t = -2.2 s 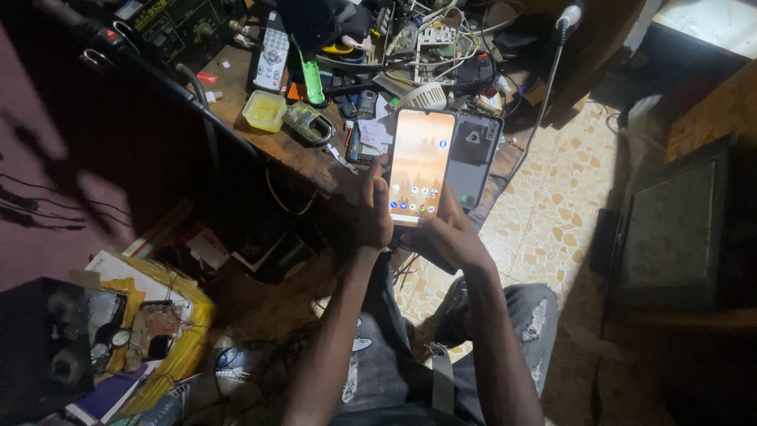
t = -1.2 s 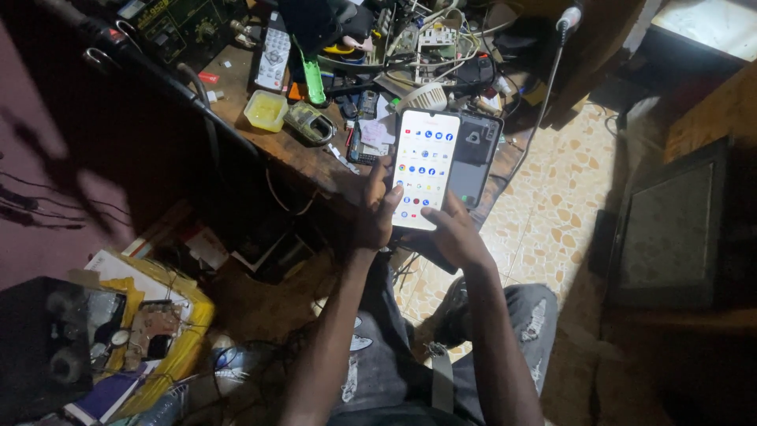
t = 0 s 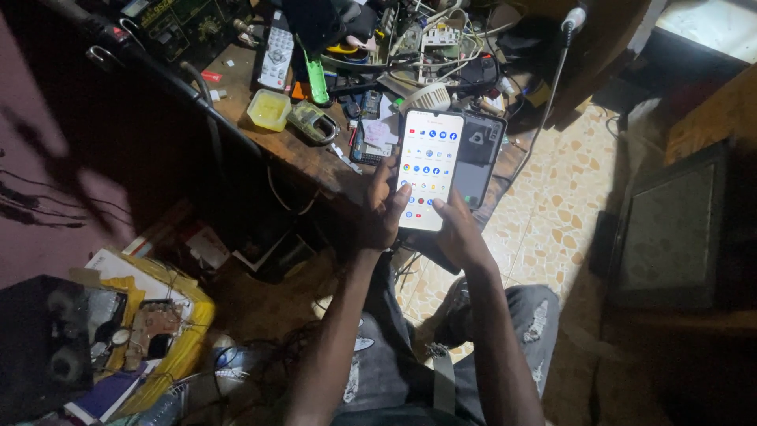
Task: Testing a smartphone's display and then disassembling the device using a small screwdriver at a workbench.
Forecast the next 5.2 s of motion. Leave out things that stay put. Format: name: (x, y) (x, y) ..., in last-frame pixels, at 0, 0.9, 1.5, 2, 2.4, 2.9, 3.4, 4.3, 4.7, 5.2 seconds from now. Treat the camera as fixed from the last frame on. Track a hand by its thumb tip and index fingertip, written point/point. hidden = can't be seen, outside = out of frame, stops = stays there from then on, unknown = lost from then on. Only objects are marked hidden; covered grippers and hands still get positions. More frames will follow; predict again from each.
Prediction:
left hand: (417, 188)/(419, 167) (412, 159)/(422, 151) (415, 165)/(419, 152) (427, 163)/(433, 158) (417, 166)/(421, 148) (448, 139)/(442, 121) (414, 163)/(419, 142) (420, 178)/(415, 149) (428, 182)/(421, 153) (418, 180)/(418, 150)
right hand: (429, 202)/(424, 169) (421, 199)/(437, 155) (421, 200)/(437, 156) (416, 205)/(438, 159) (419, 205)/(432, 163) stops

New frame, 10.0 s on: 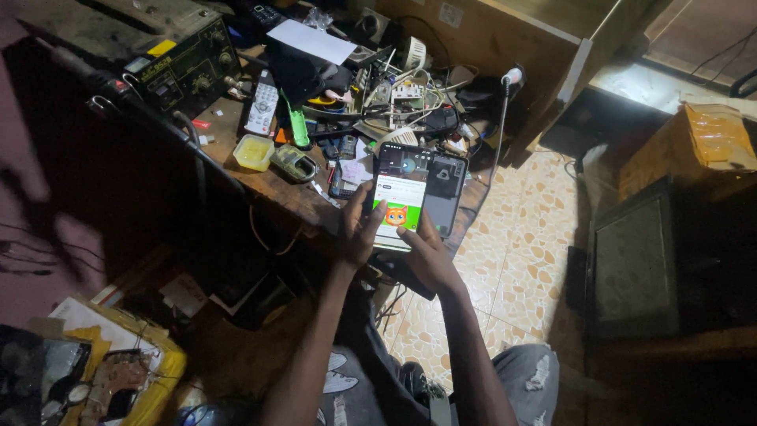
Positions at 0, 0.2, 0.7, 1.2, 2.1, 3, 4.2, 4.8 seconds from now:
smartphone with exposed battery: (400, 198) (397, 197) (399, 196) (401, 198) (370, 185) (391, 183) (414, 191) (412, 192)
left hand: (388, 203)/(389, 184) (387, 183)/(386, 178) (393, 158)/(392, 166) (392, 176)/(397, 173) (359, 192)/(401, 165) (403, 192)/(397, 162) (382, 196)/(398, 169) (383, 201)/(393, 171)
right hand: (397, 229)/(403, 194) (397, 229)/(403, 194) (397, 230)/(404, 196) (398, 230)/(405, 196) (427, 219)/(419, 205) (414, 222)/(409, 220) (411, 220)/(415, 191) (410, 225)/(416, 190)

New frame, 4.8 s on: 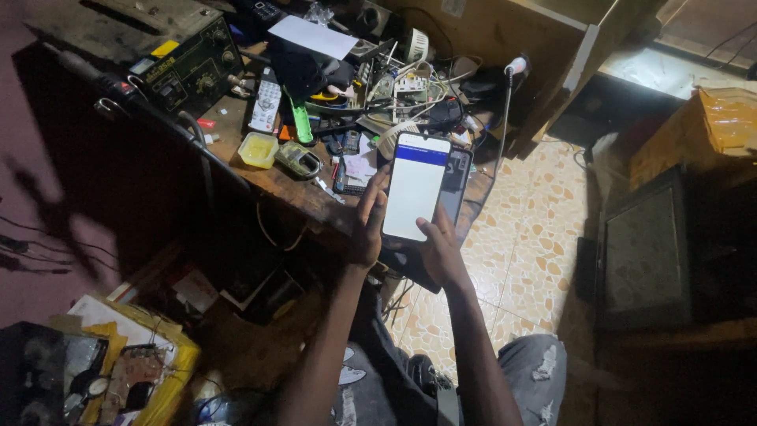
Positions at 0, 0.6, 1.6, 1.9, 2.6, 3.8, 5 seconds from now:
left hand: (386, 197)/(395, 166) (389, 201)/(392, 166) (405, 155)/(402, 153) (409, 177)/(402, 158) (405, 187)/(398, 155) (407, 188)/(398, 152) (439, 217)/(389, 166)
right hand: (414, 220)/(419, 185) (424, 214)/(423, 190) (414, 219)/(422, 188) (417, 215)/(421, 186) (426, 215)/(422, 191) (411, 223)/(414, 192) (454, 207)/(416, 187)

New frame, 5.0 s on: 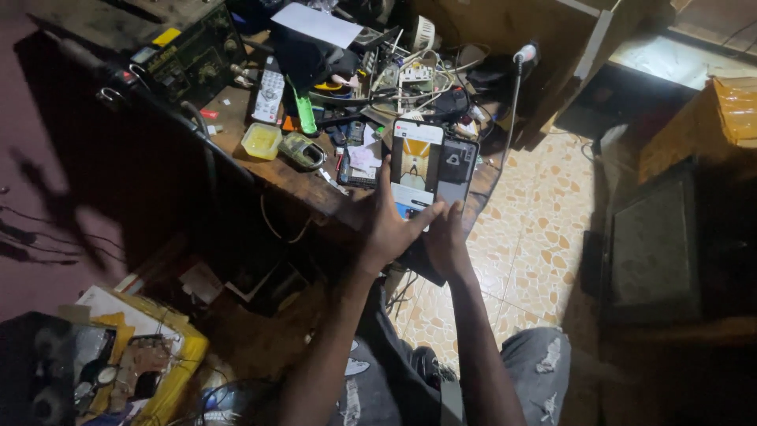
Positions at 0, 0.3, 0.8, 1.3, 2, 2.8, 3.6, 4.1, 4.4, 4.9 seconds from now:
smartphone with exposed battery: (415, 173) (413, 167) (383, 171) (387, 171) (374, 163) (358, 147) (376, 155) (382, 152) (381, 152) (383, 137)
gray phone back cover: (454, 174) (454, 174) (454, 174) (454, 174) (454, 174) (430, 189) (423, 203) stops
small green screwdriver: hidden hidden hidden hidden hidden hidden (444, 151) (444, 151) (445, 153) (477, 170)
left hand: (443, 209)/(393, 157) (440, 192)/(405, 150) (352, 180)/(417, 161) (363, 183)/(420, 161) (358, 171)/(397, 149) (342, 155)/(377, 136) (359, 162)/(398, 152) (361, 159)/(405, 150) (358, 154)/(410, 147) (404, 173)/(379, 139)
right hand: (459, 199)/(420, 179) (469, 208)/(424, 185) (452, 197)/(429, 190) (436, 201)/(423, 192) (449, 210)/(442, 201) (447, 213)/(461, 192) (463, 180)/(472, 167) (458, 162)/(469, 159) (451, 162)/(462, 159) (491, 185)/(501, 187)

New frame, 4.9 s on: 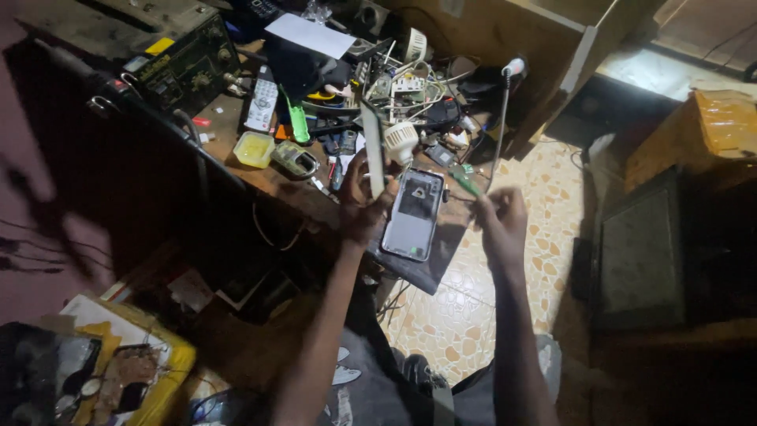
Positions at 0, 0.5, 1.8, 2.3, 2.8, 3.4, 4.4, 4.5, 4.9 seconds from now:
smartphone with exposed battery: (374, 148) (398, 155) (390, 160) (387, 157) (397, 162) (398, 162) (396, 163) (395, 162) (382, 198)
small green screwdriver: (466, 181) (473, 244) (405, 225) (406, 216) (410, 219) (421, 221) (437, 225) (439, 225) (458, 229)
left hand: (394, 184)/(370, 150) (389, 168)/(414, 165) (371, 160)/(414, 159) (359, 159)/(410, 153) (367, 159)/(419, 167) (373, 162)/(420, 164) (374, 166)/(417, 165) (377, 167)/(415, 163) (360, 201)/(404, 201)
right hand: (479, 195)/(489, 198) (493, 255)/(487, 248) (420, 235)/(426, 238) (414, 225)/(423, 228) (419, 228)/(419, 226) (425, 234)/(423, 219) (444, 241)/(442, 225) (449, 241)/(449, 226) (466, 242)/(468, 233)

